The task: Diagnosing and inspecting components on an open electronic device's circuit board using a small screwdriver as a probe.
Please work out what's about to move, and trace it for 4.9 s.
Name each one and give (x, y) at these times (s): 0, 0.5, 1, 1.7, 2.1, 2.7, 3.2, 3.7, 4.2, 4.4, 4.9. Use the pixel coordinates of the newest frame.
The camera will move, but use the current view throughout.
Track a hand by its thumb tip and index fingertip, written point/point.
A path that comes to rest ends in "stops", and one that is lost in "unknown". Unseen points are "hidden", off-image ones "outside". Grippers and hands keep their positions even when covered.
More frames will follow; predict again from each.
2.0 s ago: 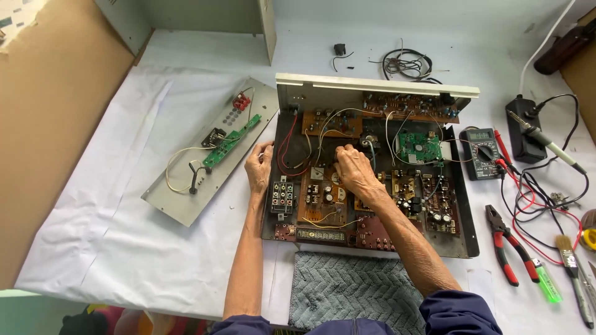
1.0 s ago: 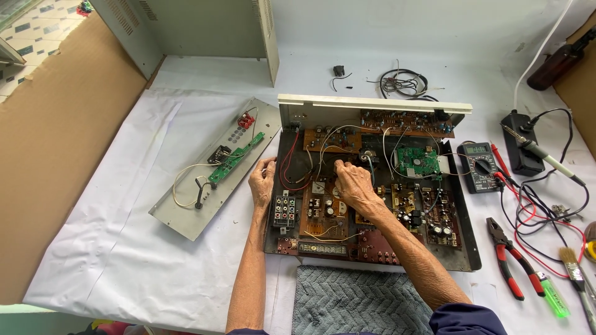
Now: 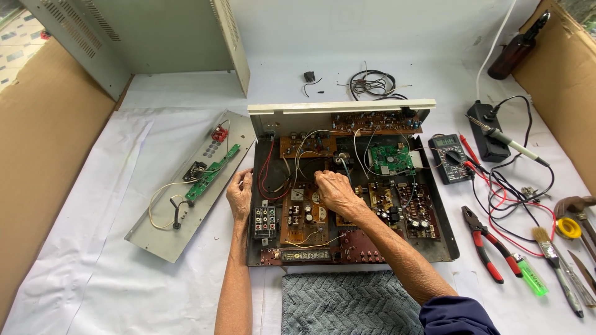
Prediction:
small clear-handled screwdriver: (574, 276) (574, 276) (574, 276) (574, 276) (574, 276) (574, 276) (574, 276) (584, 288) (578, 280) outside (522, 260)
right hand: (322, 189)/(320, 184) (325, 187)/(326, 186) (323, 183)/(323, 184) (325, 192)/(323, 187) (334, 219)/(333, 216) (563, 272)/(563, 273) outside (585, 297)/(595, 296) (580, 295)/(588, 296) (594, 296)/outside (523, 277)/(531, 270)

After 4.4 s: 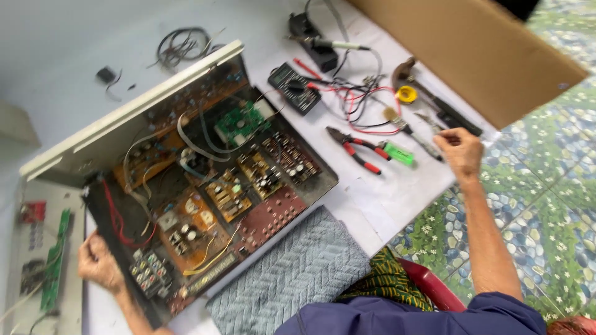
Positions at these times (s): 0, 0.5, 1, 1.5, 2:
small clear-handled screwdriver: (435, 128) (370, 151) (341, 184) stops
right hand: (435, 137)/(440, 133) (378, 164)/(380, 155) (357, 191)/(356, 183) stops

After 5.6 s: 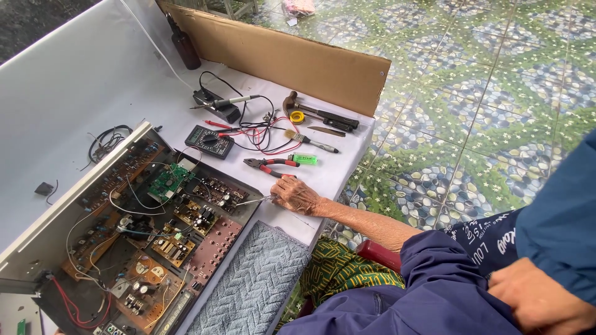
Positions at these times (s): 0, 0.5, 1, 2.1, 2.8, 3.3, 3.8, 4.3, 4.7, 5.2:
small clear-handled screwdriver: (262, 199) (262, 199) (247, 193) (204, 246) (209, 248) stops
right hand: (271, 201)/(276, 193) (271, 199)/(275, 205) (255, 195)/(249, 191) (217, 242)/(204, 241) (224, 243)/(211, 242) (222, 245)/(213, 243) (221, 241)/(211, 242) (222, 247)/(214, 246) stops

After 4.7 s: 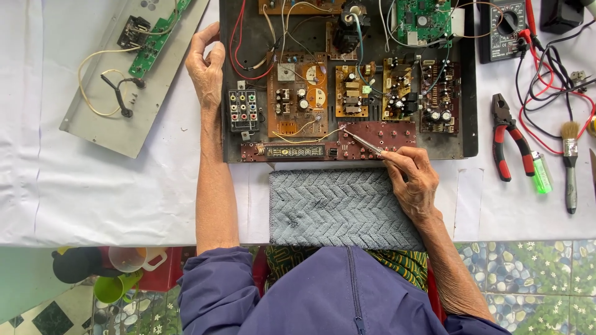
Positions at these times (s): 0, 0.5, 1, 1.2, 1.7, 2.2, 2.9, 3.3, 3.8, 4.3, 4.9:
small clear-handled screwdriver: (373, 148) (375, 149) (378, 152) (378, 152) (377, 149) (376, 151) (376, 150) (378, 152) (375, 150) (378, 153) (395, 154)
left hand: (218, 48)/(219, 26) (222, 65)/(226, 58) (335, 136)/(334, 131) (331, 131)/(330, 131) (334, 130)/(332, 133) (335, 129)/(333, 133) (336, 129)/(333, 134) (338, 129)/(337, 131) (333, 127)/(337, 125) (336, 130)/(340, 126) (332, 129)/(337, 123)
right hand: (385, 159)/(385, 152) (387, 158)/(387, 153) (388, 160)/(386, 153) (387, 160)/(386, 153) (390, 159)/(385, 152) (386, 162)/(382, 154) (387, 159)/(384, 153) (385, 159)/(383, 153) (386, 161)/(385, 154) (382, 162)/(390, 153) (399, 159)/(405, 152)

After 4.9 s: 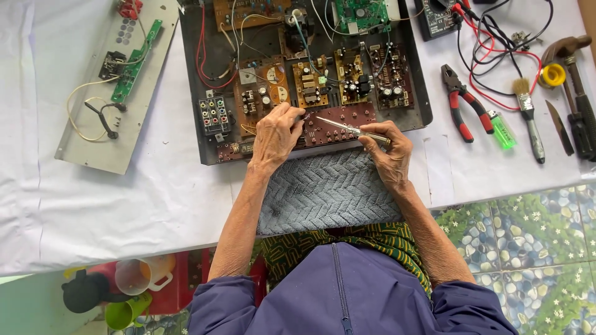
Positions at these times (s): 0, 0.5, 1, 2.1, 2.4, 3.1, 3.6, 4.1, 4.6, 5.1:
small clear-handled screwdriver: (353, 129) (345, 128) (341, 131) stops
right hand: (358, 133)/(362, 126) (351, 131)/(350, 123) (347, 136)/(345, 128) (345, 141)/(346, 137) stops

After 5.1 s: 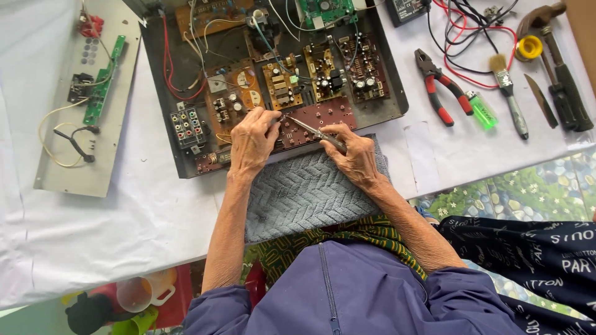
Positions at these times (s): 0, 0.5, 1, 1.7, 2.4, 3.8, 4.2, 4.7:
small clear-handled screwdriver: (318, 134) (316, 131) (317, 134) (328, 125) (313, 130) hidden (322, 130) (312, 129)
right hand: (323, 141)/(322, 132) (322, 140)/(322, 131) (323, 142)/(323, 132) (329, 133)/(333, 122) (318, 138)/(315, 128) (221, 194)/(212, 192) (323, 135)/(323, 125) (316, 134)/(314, 125)

